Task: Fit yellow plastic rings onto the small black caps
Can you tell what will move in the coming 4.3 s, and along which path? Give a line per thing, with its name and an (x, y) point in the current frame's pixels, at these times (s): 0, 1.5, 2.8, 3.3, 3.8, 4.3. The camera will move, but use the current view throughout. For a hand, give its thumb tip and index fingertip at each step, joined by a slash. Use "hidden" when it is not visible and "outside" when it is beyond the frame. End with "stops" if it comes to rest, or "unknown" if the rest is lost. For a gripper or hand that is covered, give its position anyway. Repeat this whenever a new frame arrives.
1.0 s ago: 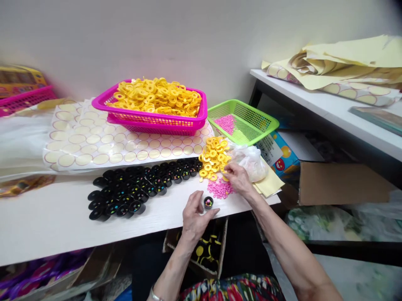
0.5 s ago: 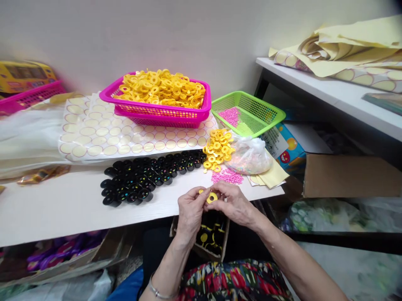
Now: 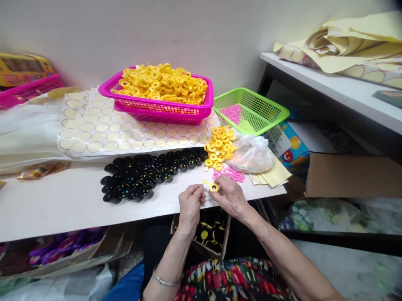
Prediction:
yellow plastic ring: (214, 187) (213, 189) (231, 230) (236, 244) (226, 229) (215, 233)
left hand: (204, 185)/(204, 187) (218, 194)/(215, 187) (236, 245)/(238, 218) (243, 266)/(248, 244) (236, 246)/(240, 236) (222, 248)/(222, 232)
right hand: (214, 191)/(214, 189) (218, 186)/(216, 190) (256, 215)/(225, 219) (254, 251)/(224, 231) (228, 242)/(219, 228) (217, 253)/(204, 230)

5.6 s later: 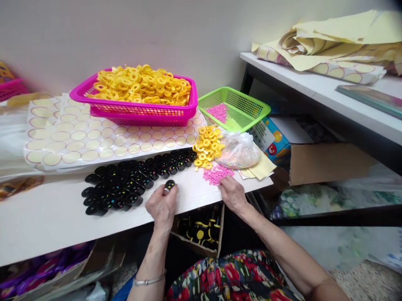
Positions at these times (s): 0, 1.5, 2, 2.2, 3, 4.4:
small black cap: (170, 186) (205, 190) stops
yellow plastic ring: hidden hidden hidden hidden (208, 164) (206, 189)
left hand: (175, 185)/(171, 192) (208, 193)/(209, 189) (208, 194)/(207, 190) (208, 194)/(207, 189) (211, 198)/(204, 183) (196, 184)/(196, 189)
right hand: (223, 184)/(220, 188) (208, 185)/(205, 190) (207, 187)/(205, 193) (207, 188)/(206, 193) (211, 167)/(209, 162) (205, 195)/(206, 190)

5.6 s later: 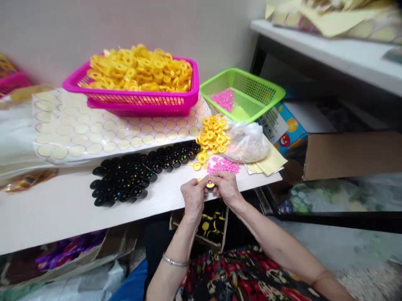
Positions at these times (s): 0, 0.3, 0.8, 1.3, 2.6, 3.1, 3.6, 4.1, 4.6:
yellow plastic ring: (210, 184) (209, 184) (212, 188) (210, 190) (227, 219) (226, 229) (227, 248) (209, 237) (195, 228)
tiny pink plastic piece: (208, 183) (208, 183) hidden hidden (226, 215) hidden hidden hidden hidden
left hand: (209, 177)/(206, 186) (208, 177)/(207, 184) (210, 178)/(208, 186) (210, 180)/(208, 186) (233, 231)/(232, 210) (231, 239)/(238, 228) (223, 254)/(237, 246) (203, 239)/(214, 241) (192, 233)/(201, 229)
right hand: (211, 177)/(210, 182) (211, 178)/(209, 183) (212, 178)/(211, 185) (212, 184)/(207, 183) (229, 197)/(222, 209) (230, 243)/(214, 223) (235, 271)/(220, 244) (208, 262)/(202, 235) (189, 245)/(185, 227)

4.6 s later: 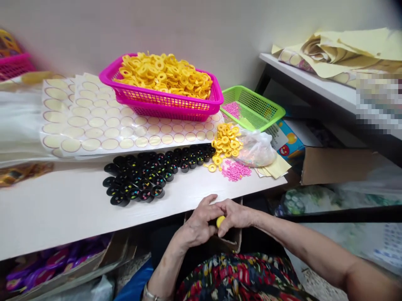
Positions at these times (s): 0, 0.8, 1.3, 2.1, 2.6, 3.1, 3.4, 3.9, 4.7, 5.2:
yellow plastic ring: hidden hidden hidden hidden hidden hidden hidden hidden (212, 193) (210, 180)
left hand: (217, 227)/(228, 222) (188, 166)/(184, 165) (189, 167)/(187, 166) (213, 186)/(209, 178) (209, 188)/(211, 181) (211, 187)/(212, 181) (212, 187)/(211, 182) (213, 185)/(203, 174) (213, 189)/(210, 189) (205, 178)/(207, 180)
right hand: (219, 237)/(209, 222) (230, 189)/(229, 193) (233, 180)/(230, 183) (221, 182)/(220, 186) (210, 180)/(210, 185) (214, 179)/(211, 180) (221, 163)/(218, 163) (224, 156)/(221, 159) (212, 197)/(209, 192) (209, 185)/(209, 182)

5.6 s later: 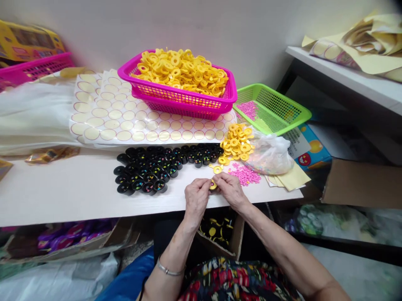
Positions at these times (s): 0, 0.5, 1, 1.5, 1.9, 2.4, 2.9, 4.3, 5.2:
small black cap: (213, 189) (214, 192) (214, 184) (220, 196) (234, 221) hidden hidden hidden hidden
yellow plastic ring: (213, 186) (214, 189) (215, 180) (220, 191) (238, 217) (256, 239) (240, 231) hidden hidden
left hand: (211, 180)/(213, 182) (212, 182)/(212, 183) (214, 177)/(212, 183) (222, 207)/(222, 189) (241, 224)/(243, 214) (258, 242)/(266, 237) (239, 235)/(246, 235) (216, 190)/(212, 182) (221, 193)/(219, 185)
right hand: (214, 178)/(213, 184) (213, 178)/(212, 184) (209, 186)/(212, 184) (218, 195)/(219, 192) (253, 228)/(244, 211) (257, 254)/(246, 221) (239, 245)/(230, 224) (229, 189)/(228, 192) (232, 184)/(229, 186)

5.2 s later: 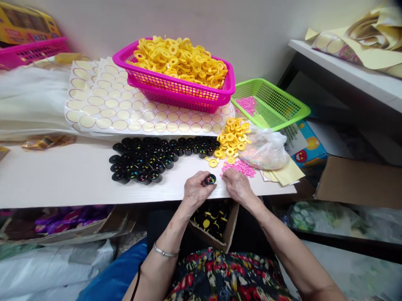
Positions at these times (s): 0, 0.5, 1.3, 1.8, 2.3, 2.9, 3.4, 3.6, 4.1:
yellow plastic ring: (213, 163) (213, 163) (213, 163) (211, 163) (226, 164) (212, 183) (211, 177) (211, 179) (210, 181)
tiny pink plastic piece: (222, 176) hidden hidden (210, 180) (210, 179) hidden hidden hidden hidden
left hand: (214, 185)/(213, 177) (214, 184)/(214, 180) (212, 185)/(214, 181) (212, 185)/(211, 180) (212, 187)/(207, 172) (210, 180)/(209, 182) (207, 174)/(207, 180) stops
right hand: (226, 177)/(223, 179) (218, 177)/(216, 180) (213, 182)/(209, 182) (214, 166)/(213, 166) (230, 162)/(228, 165) (213, 189)/(209, 182) (212, 182)/(210, 178) (212, 183)/(210, 180) (212, 173)/(209, 177)

